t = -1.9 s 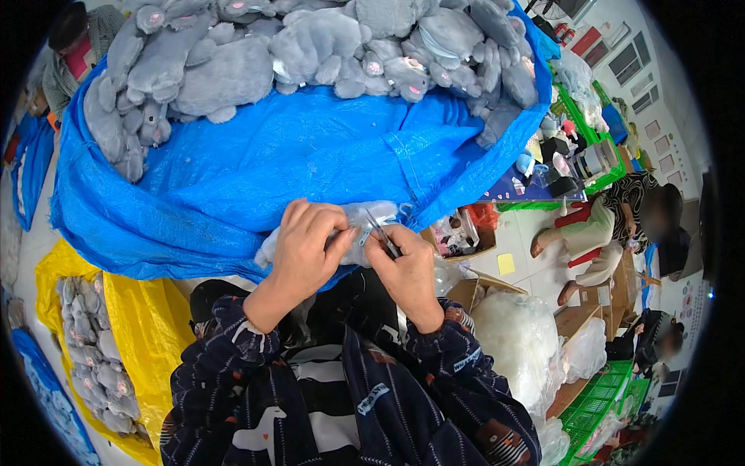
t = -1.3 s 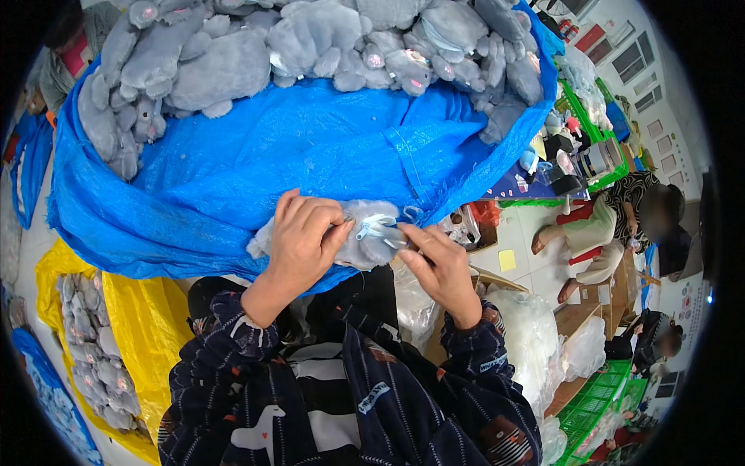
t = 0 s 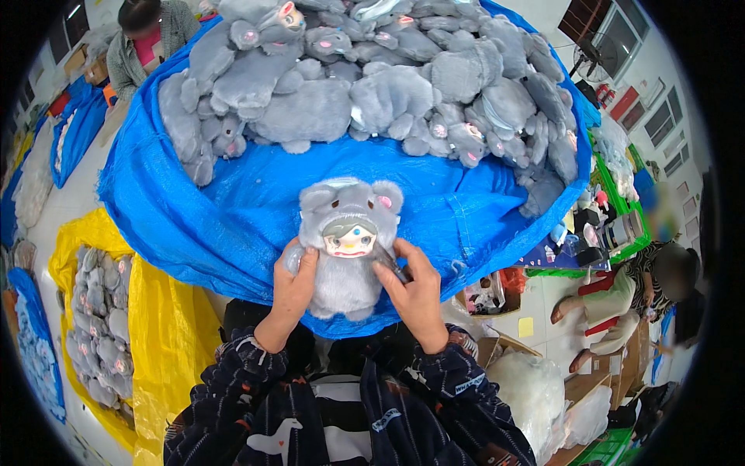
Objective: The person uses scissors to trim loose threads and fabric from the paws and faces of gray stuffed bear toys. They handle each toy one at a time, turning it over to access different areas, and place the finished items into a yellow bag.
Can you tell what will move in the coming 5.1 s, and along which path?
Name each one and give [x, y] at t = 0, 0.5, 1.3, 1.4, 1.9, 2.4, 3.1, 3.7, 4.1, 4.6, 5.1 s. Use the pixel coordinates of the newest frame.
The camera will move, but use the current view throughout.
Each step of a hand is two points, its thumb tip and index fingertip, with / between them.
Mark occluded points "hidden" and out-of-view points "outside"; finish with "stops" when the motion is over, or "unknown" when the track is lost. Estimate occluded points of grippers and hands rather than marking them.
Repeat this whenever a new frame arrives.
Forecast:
small metal thread scissors: [393, 267] [407, 259] [418, 261] [405, 260] [400, 264] [400, 261] [401, 247] [420, 238] [402, 248] [384, 246] [417, 261]
gray plush bear toy: [347, 248] [340, 253] [332, 251] [333, 252] [324, 243] [323, 242] [323, 240] [322, 241] [323, 240] stops
left hand: [312, 247]/[317, 236] [304, 252]/[297, 260] [280, 260]/[274, 239] [286, 262]/[273, 235] [369, 271]/[375, 251] [368, 271]/[376, 254] [365, 269]/[371, 259] stops
right hand: [378, 268]/[393, 245] [391, 257]/[394, 250] [398, 258]/[396, 259] [387, 261]/[388, 263] [394, 269]/[407, 251] [393, 264]/[405, 247] [401, 251]/[401, 240] [402, 233]/[402, 243] [388, 243]/[397, 242] [384, 245]/[390, 241] [399, 251]/[403, 253]

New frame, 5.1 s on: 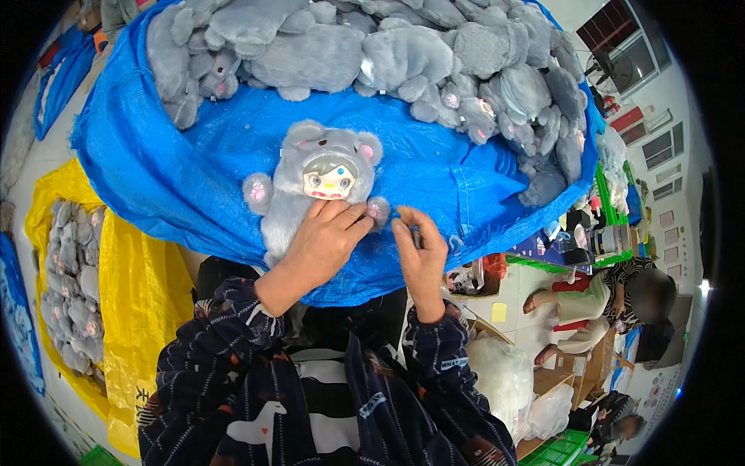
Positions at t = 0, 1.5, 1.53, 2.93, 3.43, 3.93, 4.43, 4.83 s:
small metal thread scissors: [414, 234] [452, 207] [462, 205] [344, 153] [321, 192] [300, 199] [297, 298] [316, 196]
gray plush bear toy: [317, 195] [329, 198] [330, 197] [328, 207] [332, 198] [341, 195] [347, 195] [348, 195]
left hand: [355, 234]/[367, 220] [286, 197]/[286, 186] [287, 197]/[288, 185] [296, 199]/[307, 196] [293, 195]/[303, 194] [290, 200]/[298, 197] [285, 195]/[299, 192] [288, 202]/[298, 194]
right hand: [396, 221]/[400, 223] [432, 197]/[437, 199] [434, 196]/[439, 198] [326, 178]/[323, 164] [295, 202]/[301, 199] [304, 205]/[303, 191] [291, 305]/[270, 278] [303, 200]/[309, 190]

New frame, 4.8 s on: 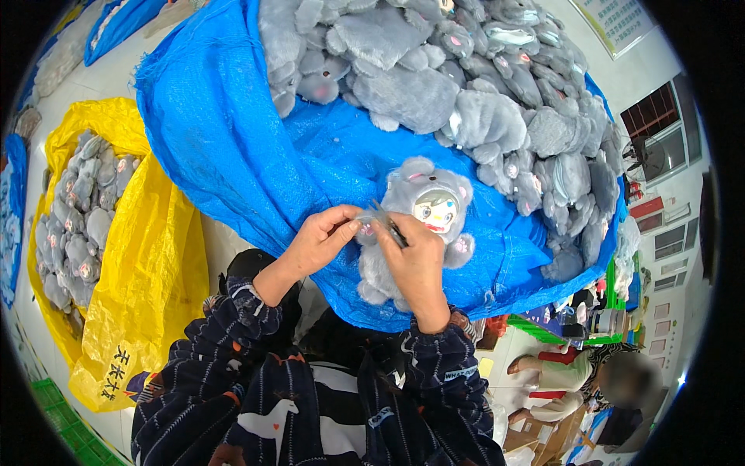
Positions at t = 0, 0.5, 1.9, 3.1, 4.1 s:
small metal thread scissors: [390, 227] [394, 228] [471, 302] [456, 279] [452, 134]
gray plush bear toy: [414, 233] [411, 230] [406, 231] [404, 248] hidden
left hand: [358, 224]/[367, 218] [355, 217]/[363, 215] [352, 242]/[351, 246] [364, 290]/[359, 299] [323, 280]/[336, 267]
right hand: [378, 228]/[384, 220] [381, 228]/[388, 221] [454, 296]/[447, 298] [432, 274]/[438, 261] [435, 126]/[438, 134]

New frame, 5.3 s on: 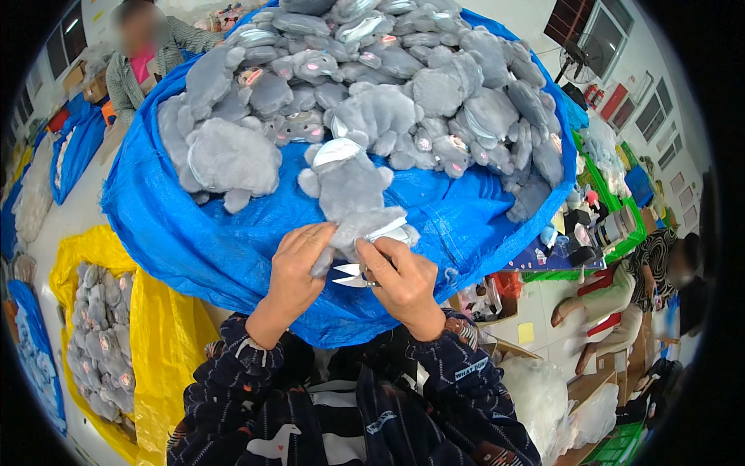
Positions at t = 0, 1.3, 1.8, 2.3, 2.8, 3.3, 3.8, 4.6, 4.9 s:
small metal thread scissors: [355, 276] [374, 268] [423, 246] [332, 291] [406, 227] [407, 231] [402, 270] [319, 271] [330, 260]
gray plush bear toy: [364, 233] [362, 238] [352, 255] [346, 246] [337, 248] [344, 268] [345, 271] [338, 269] [339, 268]
left hand: [326, 254]/[333, 226] [334, 265]/[337, 235] [332, 278]/[344, 258] [337, 266]/[341, 241] [304, 238]/[307, 220] [297, 270]/[301, 259] [303, 287]/[303, 262] [307, 283]/[316, 272] [310, 281]/[319, 273]
right hand: [367, 261]/[363, 243] [379, 265]/[377, 250] [406, 240]/[406, 243] [356, 290]/[353, 274] [383, 226]/[383, 224] [387, 232]/[388, 232] [380, 272]/[380, 256] [326, 281]/[323, 254] [328, 280]/[325, 256]

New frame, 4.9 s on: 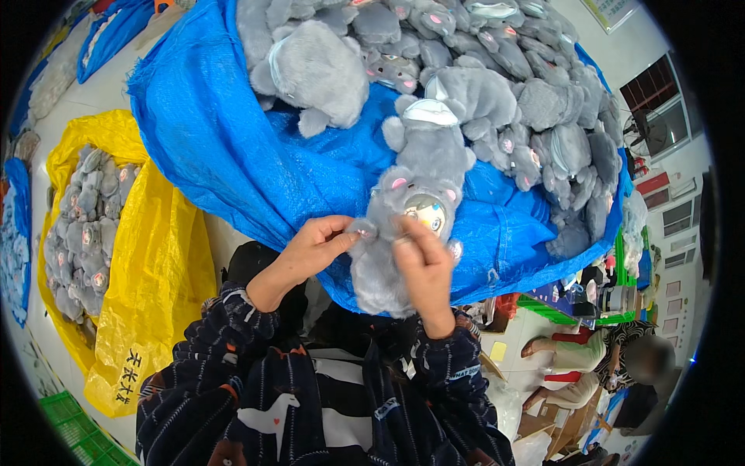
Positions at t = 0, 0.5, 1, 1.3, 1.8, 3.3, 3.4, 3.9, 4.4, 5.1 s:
small metal thread scissors: [398, 228] [378, 245] [471, 305] [446, 254] hidden hidden hidden hidden [432, 253] [425, 242]
gray plush bear toy: [402, 239] [405, 239] [413, 242] [396, 226] [361, 232] [361, 232] [361, 232] [361, 232] [364, 205] [360, 205]
left hand: [358, 240]/[368, 232] [353, 233]/[362, 231] [349, 228]/[349, 207] [427, 273]/[434, 263] [320, 263]/[319, 256] [124, 402]/[128, 407] [107, 373]/[105, 373] [328, 285]/[334, 272] [406, 252]/[416, 231] [404, 246]/[414, 228]
right hand: [388, 249]/[395, 221] [355, 254]/[359, 246] [450, 295]/[448, 302] [440, 254]/[439, 257] [482, 208]/[479, 206] [433, 193]/[449, 184] [444, 200]/[459, 191] [433, 224]/[436, 215] [427, 260]/[443, 243] [418, 248]/[436, 232]

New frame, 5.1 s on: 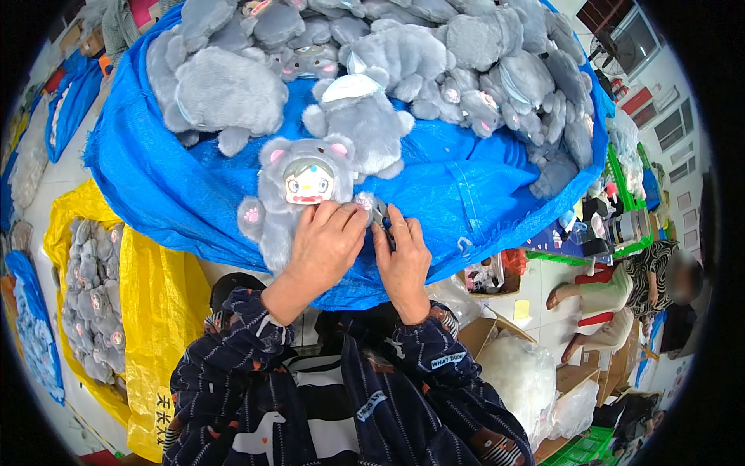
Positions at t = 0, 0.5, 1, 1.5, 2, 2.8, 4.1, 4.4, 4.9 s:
small metal thread scissors: [384, 221] [381, 216] [379, 208] [370, 205] [402, 214] [415, 237] [439, 265] [376, 269] [394, 282]
gray plush bear toy: [298, 204] [298, 204] [299, 205] [300, 204] [300, 204] [309, 203] [317, 209] [327, 211] [327, 226]
left hand: [359, 231]/[362, 211] [354, 235]/[360, 216] [354, 237]/[360, 220] [353, 236]/[357, 217] [353, 236]/[357, 217] [359, 240]/[364, 217] [282, 264]/[282, 260] [314, 272]/[317, 271] [283, 238]/[289, 235]
right hand: [378, 229]/[392, 208] [376, 222]/[387, 201] [382, 211]/[388, 190] [366, 204]/[378, 194] [382, 208]/[390, 205] [392, 236]/[397, 219] [405, 260]/[409, 255] [360, 272]/[368, 276] [388, 282]/[383, 279]

